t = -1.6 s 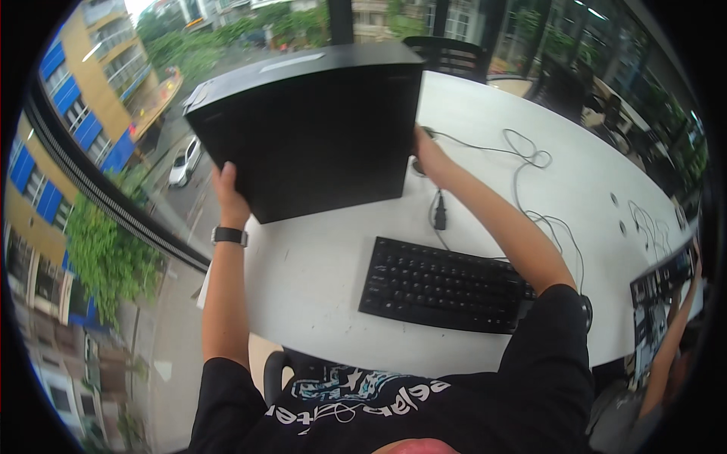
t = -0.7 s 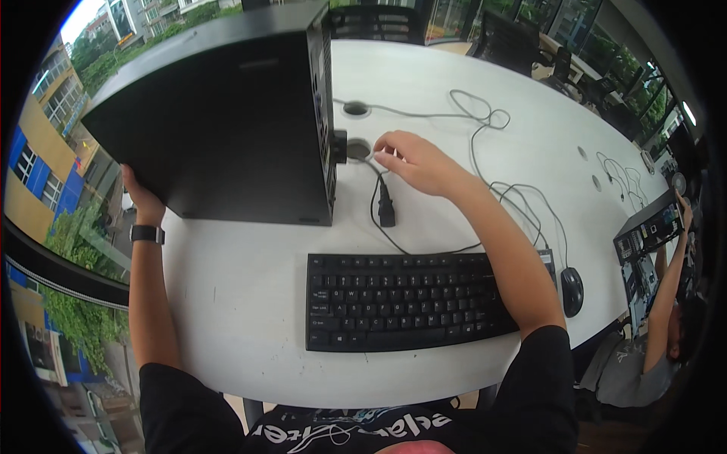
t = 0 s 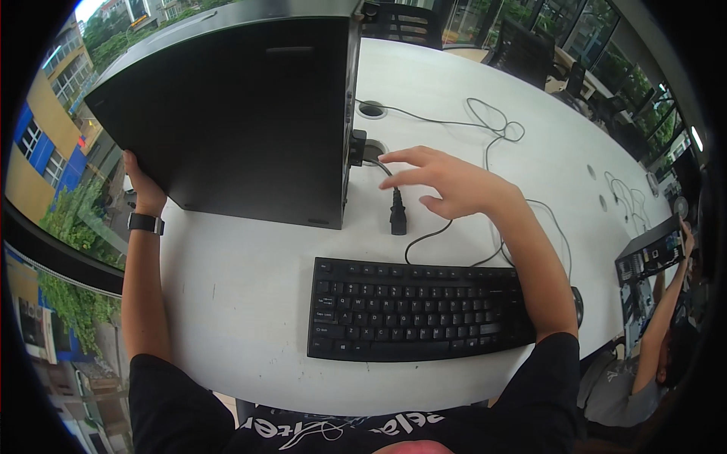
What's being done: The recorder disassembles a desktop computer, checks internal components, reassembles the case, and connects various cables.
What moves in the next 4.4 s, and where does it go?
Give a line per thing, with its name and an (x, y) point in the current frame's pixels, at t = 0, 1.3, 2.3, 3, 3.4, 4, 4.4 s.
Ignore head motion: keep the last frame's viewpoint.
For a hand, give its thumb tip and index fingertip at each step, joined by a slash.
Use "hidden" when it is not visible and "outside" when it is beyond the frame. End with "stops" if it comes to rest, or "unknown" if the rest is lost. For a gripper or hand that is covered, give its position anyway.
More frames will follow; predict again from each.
black desktop computer tower: (233, 125) (217, 106) (238, 114) (228, 116) (224, 112) (225, 115) (223, 118)
black power cord: (396, 204) (358, 196) (376, 197) stops
black keyboard USB cable: (429, 235) (429, 235) (525, 198) (427, 221) (454, 218) (454, 227) (424, 228)
right hand: (415, 206)/(396, 191) (359, 209)/(369, 196) (596, 185)/(596, 174) (402, 162)/(399, 156) (392, 164)/(395, 152) (369, 176)/(376, 171) (404, 105)/(395, 98)

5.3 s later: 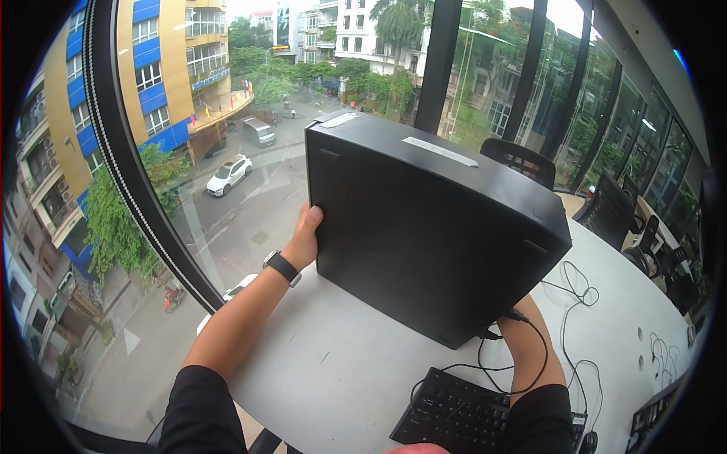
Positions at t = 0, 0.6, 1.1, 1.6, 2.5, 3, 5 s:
black desktop computer tower: (426, 233) (401, 232) (375, 213) (378, 211) (378, 214) stops
thin black mouse USB cable: (577, 295) (559, 328) (584, 305) (585, 303) stops
left hand: (315, 206)/(339, 196) (292, 197)/(318, 192) (271, 190)/(295, 175) stops
right hand: (456, 243)/(455, 235) (523, 278)/(516, 276) (507, 308)/(511, 298) (509, 304)/(514, 300) (519, 304)/(521, 299) (523, 310)/(516, 313) (509, 305)/(505, 305)

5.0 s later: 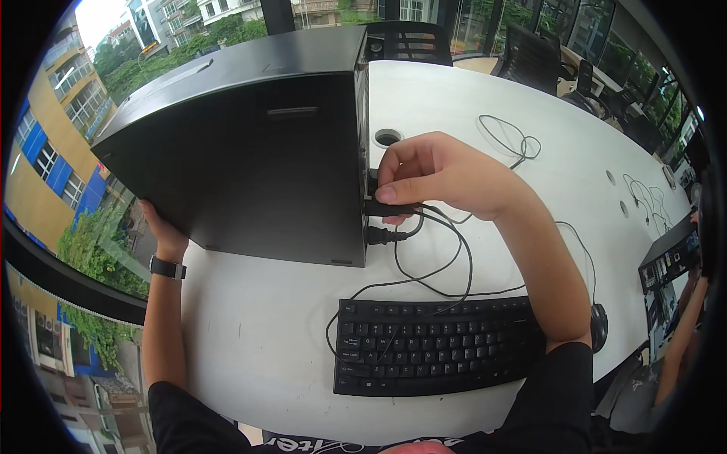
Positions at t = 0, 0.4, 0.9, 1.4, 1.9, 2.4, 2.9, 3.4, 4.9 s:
black desktop computer tower: (250, 157) (251, 155) (256, 155) (265, 155) (267, 154) (234, 170) (221, 162) (192, 188) (215, 222)
black keyboard USB cable: (454, 259) (454, 259) (454, 259) (461, 230) (332, 260) stops
thin black mouse USB cable: (520, 153) (519, 154) (502, 159) stops
left hand: (137, 200)/(157, 174) (137, 200)/(157, 174) (142, 193)/(163, 168) (150, 179)/(176, 160) (163, 176)/(190, 160) (159, 183)/(176, 153) (145, 222)/(151, 185) (167, 247)/(195, 233) (251, 343)/(209, 303)
right hand: (382, 199)/(384, 198) (376, 197)/(380, 194) (407, 268)/(417, 237) (484, 278)/(501, 270) (340, 262)/(392, 192) (346, 164)/(364, 136) (337, 133)/(351, 117) unknown

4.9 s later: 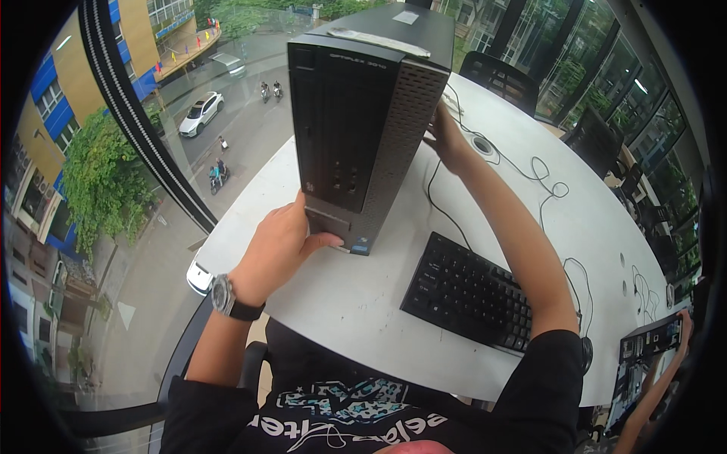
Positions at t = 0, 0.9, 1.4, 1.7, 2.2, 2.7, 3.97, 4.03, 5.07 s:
black desktop computer tower: (369, 125) (372, 153) (372, 153) (372, 153) (372, 153) hidden hidden hidden hidden
black power cord: (483, 203) (483, 203) (483, 203) (483, 203) (483, 203) (483, 203) (420, 269) (420, 269) hidden
left hand: (337, 241)/(316, 188) (334, 252)/(310, 197) (328, 234)/(318, 188) (326, 237)/(314, 194) (382, 394)/(386, 384) (381, 373)/(382, 370) unknown
right hand: (433, 95)/(422, 101) (456, 202)/(456, 189) (477, 372)/(486, 361) (476, 371)/(482, 360) (414, 371)/(408, 372) (482, 221)/(484, 228) (504, 206)/(495, 209) (504, 206)/(494, 209) (510, 192)/(501, 196)

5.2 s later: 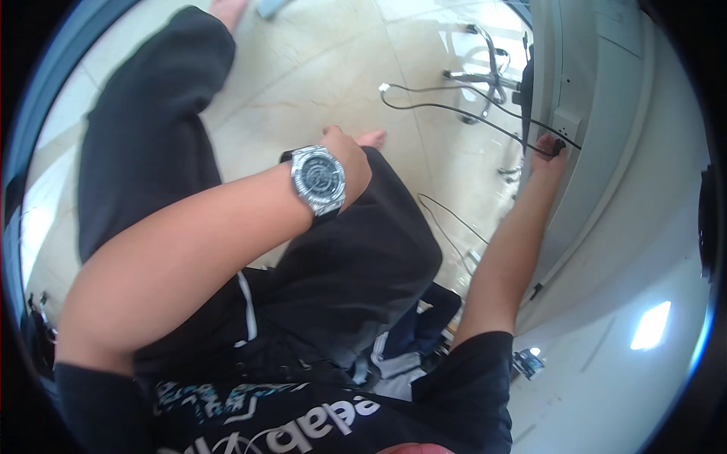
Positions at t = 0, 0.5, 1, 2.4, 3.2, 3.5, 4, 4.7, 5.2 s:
black power cord: (466, 112) (656, 158) stops
left hand: (342, 186)/(338, 181) (278, 126)/(276, 108) (176, 111)/(182, 115) (645, 136)/(571, 123) (631, 125)/(555, 131) (642, 150)/(565, 164) (640, 153)/(559, 172) (649, 165)/(558, 184) (647, 167)/(560, 187)
right hand: (561, 149)/(555, 143) (413, 217)/(413, 212) (409, 216)/(407, 211) (490, 321)/(485, 301) (480, 324)/(471, 307) (484, 326)/(479, 303) (489, 331)/(485, 308) stops

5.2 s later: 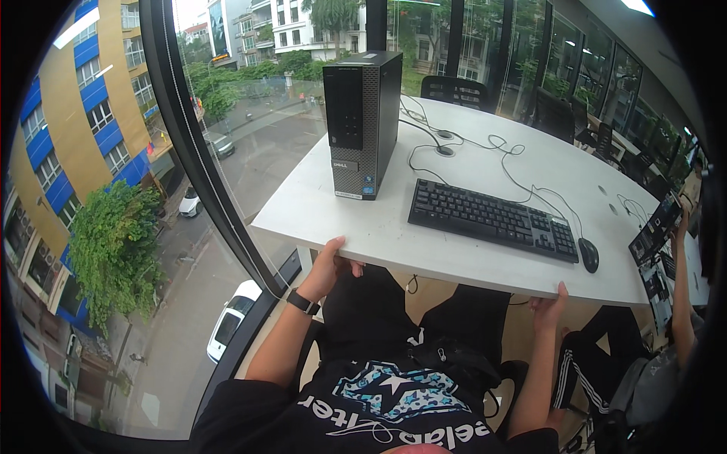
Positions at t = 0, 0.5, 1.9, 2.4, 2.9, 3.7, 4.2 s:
black power cord: (425, 129) (425, 129) (425, 129) (425, 129) (435, 183) (443, 240) (433, 271)
left hand: (340, 236)/(359, 260) (340, 236)/(359, 260) (323, 236)/(348, 251) (325, 250)/(346, 246) (399, 285)/(407, 294) (417, 315)/(417, 320) (413, 309)/(413, 313)
right hand: (564, 282)/(544, 281) (564, 282)/(543, 280) (551, 300)/(532, 286) (523, 323)/(520, 317) (473, 301)/(477, 311) (470, 174)/(463, 188) (451, 214)/(451, 227)

